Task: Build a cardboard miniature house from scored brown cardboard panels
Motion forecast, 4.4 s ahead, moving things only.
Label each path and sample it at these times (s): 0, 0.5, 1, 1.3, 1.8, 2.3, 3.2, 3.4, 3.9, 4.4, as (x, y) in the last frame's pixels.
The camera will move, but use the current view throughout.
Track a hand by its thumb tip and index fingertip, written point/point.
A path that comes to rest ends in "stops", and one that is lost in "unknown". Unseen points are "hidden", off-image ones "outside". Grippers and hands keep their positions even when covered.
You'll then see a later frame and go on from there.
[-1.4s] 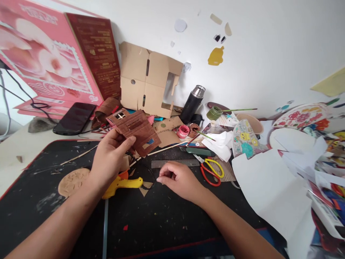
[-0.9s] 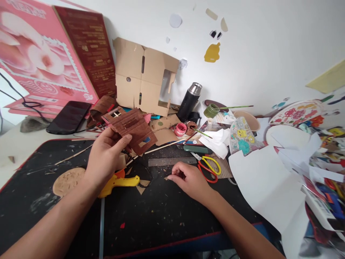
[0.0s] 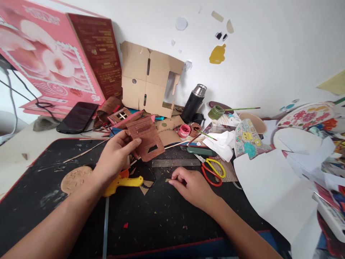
brown cardboard panel with window slot: (146, 139) (154, 154) (154, 156) (155, 156) (154, 156) (155, 156) (155, 153) (155, 149) (158, 149) (161, 149)
short thin wooden stick: (168, 180) (157, 164) (154, 166) (154, 166) (154, 166) (154, 166) (158, 161) (157, 158) (161, 160) (165, 161)
left hand: (145, 139)/(142, 135) (154, 152)/(151, 149) (154, 154)/(151, 151) (153, 155)/(151, 151) (154, 154)/(151, 152) (156, 154)/(153, 151) (155, 151)/(153, 146) (153, 148)/(152, 143) (158, 149)/(156, 144) (165, 162)/(164, 147)
right hand: (170, 180)/(173, 180) (160, 164)/(162, 166) (158, 165)/(160, 168) (158, 165)/(160, 168) (157, 166)/(159, 168) (158, 165)/(160, 168) (167, 160)/(168, 160) (173, 154)/(172, 154) (168, 157)/(168, 163) (169, 156)/(171, 165)

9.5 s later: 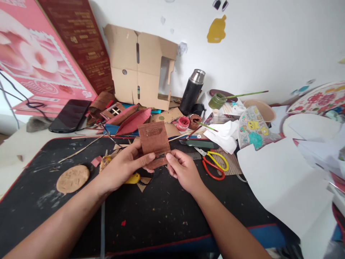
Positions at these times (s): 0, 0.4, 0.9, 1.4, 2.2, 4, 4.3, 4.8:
brown cardboard panel with window slot: (154, 144) (155, 144) (155, 144) (155, 144) (157, 147) (156, 142) (151, 137) (150, 134)
short thin wooden stick: (160, 155) (160, 156) (160, 156) (160, 157) (157, 158) (156, 152) (153, 144) (153, 144)
thin wooden toothpick: hidden hidden hidden hidden hidden hidden (192, 145) (173, 126)
left hand: (157, 153)/(159, 144) (158, 156)/(158, 145) (159, 157)/(158, 145) (159, 158)/(159, 145) (159, 149)/(153, 146) (153, 144)/(150, 142) (149, 141)/(150, 137) (147, 141)/(147, 135)
right hand: (166, 153)/(167, 163) (166, 154)/(167, 164) (165, 155)/(167, 165) (164, 155)/(166, 164) (195, 145)/(191, 153) (225, 122)/(225, 130) (193, 150)/(195, 158) (173, 132)/(173, 141)

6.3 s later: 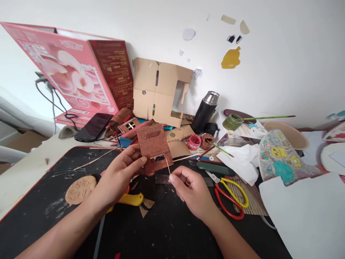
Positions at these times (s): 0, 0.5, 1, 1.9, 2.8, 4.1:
brown cardboard panel with window slot: (155, 148) (157, 150) (157, 152) (161, 151) (168, 162) (169, 161)
short thin wooden stick: (157, 157) (159, 160) (159, 162) (161, 161) (169, 169) hidden
thin wooden toothpick: (168, 167) (165, 170) (169, 165) (193, 152) (186, 154) (171, 174)
left hand: (151, 155)/(152, 146) (151, 158)/(153, 147) (154, 159)/(152, 150) (162, 160)/(158, 144) (159, 168)/(162, 159) (164, 162)/(165, 160)
right hand: (169, 176)/(172, 185) (167, 179)/(168, 186) (171, 174)/(172, 183) (192, 161)/(189, 168) (187, 164)/(186, 172) (175, 180)/(175, 185)

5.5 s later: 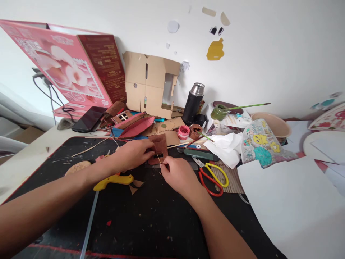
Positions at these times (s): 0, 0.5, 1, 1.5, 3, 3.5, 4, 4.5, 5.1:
thin wooden toothpick: (159, 159) (159, 159) (159, 159) (159, 159) (159, 159) (156, 162) (155, 163) (154, 164) hidden
left hand: (153, 151)/(154, 154) (153, 152)/(154, 154) (153, 152)/(154, 154) (153, 152)/(153, 154) (153, 152)/(154, 154) (155, 157)/(159, 159) (154, 160)/(159, 161) (152, 162)/(156, 165) (152, 164)/(154, 166)

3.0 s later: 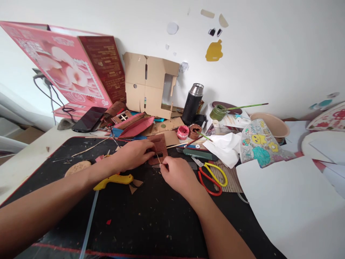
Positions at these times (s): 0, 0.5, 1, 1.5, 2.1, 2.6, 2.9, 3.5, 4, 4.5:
thin wooden toothpick: (158, 159) (156, 162) (155, 162) (153, 164) hidden hidden hidden (148, 164) stops
left hand: (153, 152)/(154, 154) (155, 157)/(159, 158) (153, 159)/(158, 161) (152, 162)/(156, 164) (151, 163)/(153, 166) (150, 163)/(150, 166) (150, 167)/(148, 170) (145, 158)/(143, 160) (149, 169)/(152, 161) (152, 167)/(153, 158)
right hand: (163, 165)/(162, 168) (160, 167)/(161, 170) (159, 166)/(159, 168) (157, 166)/(157, 168) (157, 166)/(158, 170) (157, 167)/(156, 170) (152, 169)/(155, 177) (151, 170)/(154, 176) (153, 164)/(154, 169) (151, 168)/(152, 174)

